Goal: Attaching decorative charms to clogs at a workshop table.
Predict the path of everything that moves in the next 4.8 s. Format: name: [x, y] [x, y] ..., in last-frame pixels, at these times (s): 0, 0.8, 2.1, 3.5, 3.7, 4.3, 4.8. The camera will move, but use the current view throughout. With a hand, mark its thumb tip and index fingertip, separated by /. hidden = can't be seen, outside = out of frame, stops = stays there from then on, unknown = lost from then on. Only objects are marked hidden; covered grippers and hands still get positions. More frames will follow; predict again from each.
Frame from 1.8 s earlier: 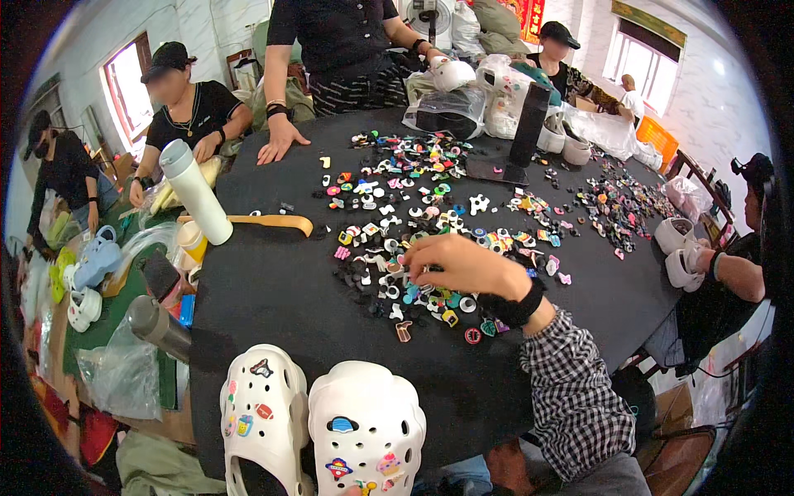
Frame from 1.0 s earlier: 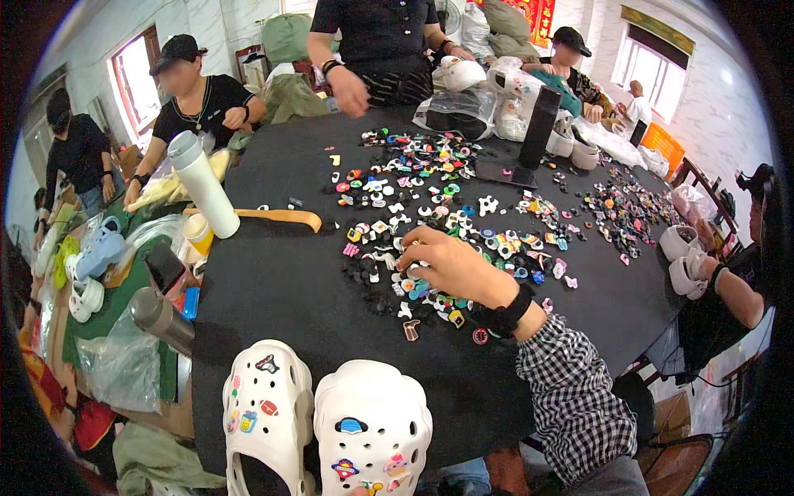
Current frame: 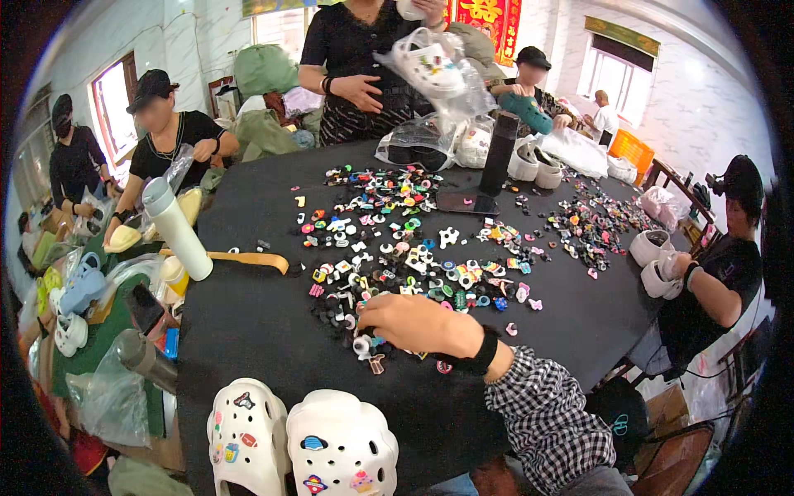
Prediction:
white clog with blue cap, spaceship and cupcake charms: [342, 449] [335, 447] [337, 435] [345, 432] [342, 430] stops
left hand: outside/[364, 485] outside [326, 490]/[351, 465] [342, 493]/[361, 470] outside/[353, 467] outside/[367, 471] outside/[362, 470]
right hand: [378, 332]/[364, 324] [425, 251]/[415, 251] [396, 293]/[385, 278] [418, 225]/[415, 224] [410, 231]/[412, 223] [451, 201]/[449, 200] [483, 203]/[479, 201]

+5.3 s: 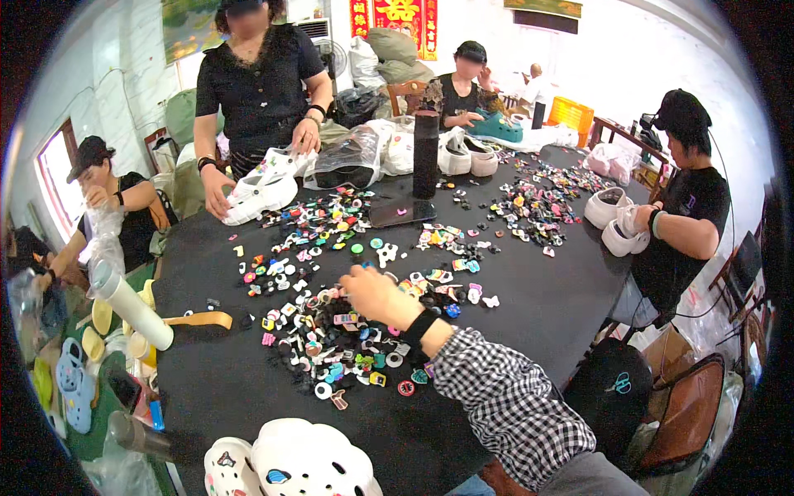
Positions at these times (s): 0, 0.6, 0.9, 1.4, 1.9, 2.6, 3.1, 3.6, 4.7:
white clog with blue cap, spaceship and cupcake charms: [315, 466] [313, 470] [312, 472] [318, 476] [329, 487] [341, 485] [354, 479] outside outside
small grey and white charm: hidden hidden [357, 278] [376, 261] [375, 272] [362, 267] [380, 358] outside outside
right hand: [353, 298]/[347, 287] [370, 273]/[357, 271] [370, 294]/[365, 285] [380, 253]/[372, 252] [375, 260]/[368, 265] [370, 264]/[362, 263] [365, 290]/[353, 292] outside outside

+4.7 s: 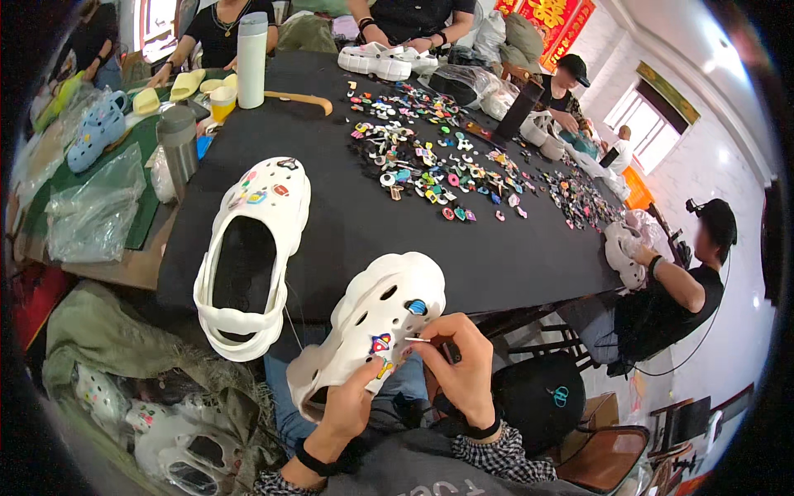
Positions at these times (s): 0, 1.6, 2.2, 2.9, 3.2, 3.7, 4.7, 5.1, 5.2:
small grey and white charm: [417, 340] [414, 332] [413, 335] [395, 331] [401, 322] [391, 321] [397, 327] [392, 323] [389, 323]
left hand: [371, 368]/[377, 346] [388, 358]/[395, 342] [389, 360]/[397, 345] [369, 356]/[368, 330] [373, 351]/[370, 325] [378, 354]/[375, 328] [382, 352]/[382, 328] stops
right hand: [415, 343]/[428, 334] [416, 339]/[432, 333] [413, 339]/[432, 262] [401, 332]/[417, 260] [403, 328]/[416, 252] [399, 324]/[408, 256] [409, 330]/[398, 256] [405, 322]/[394, 256] [404, 319]/[394, 256]

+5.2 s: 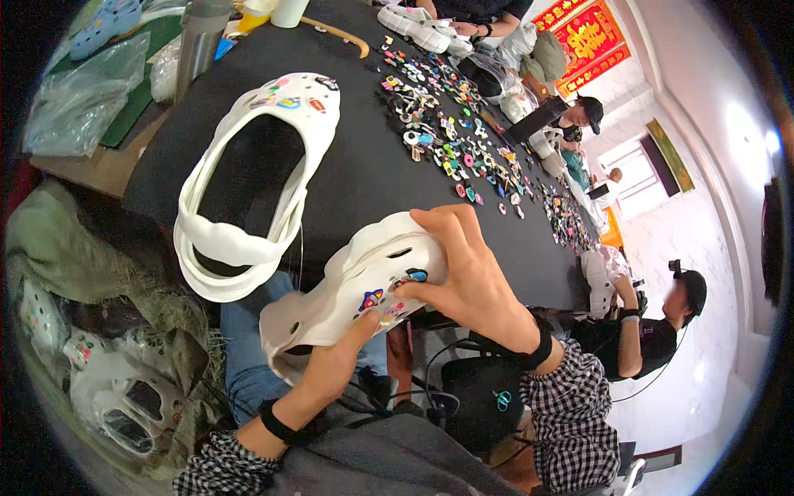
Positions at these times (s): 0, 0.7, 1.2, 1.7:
left hand: [374, 315]/[377, 290] [370, 319]/[366, 289] stops
right hand: [410, 285]/[422, 213] [403, 290]/[416, 208] [396, 279]/[410, 205] [395, 279]/[397, 204]

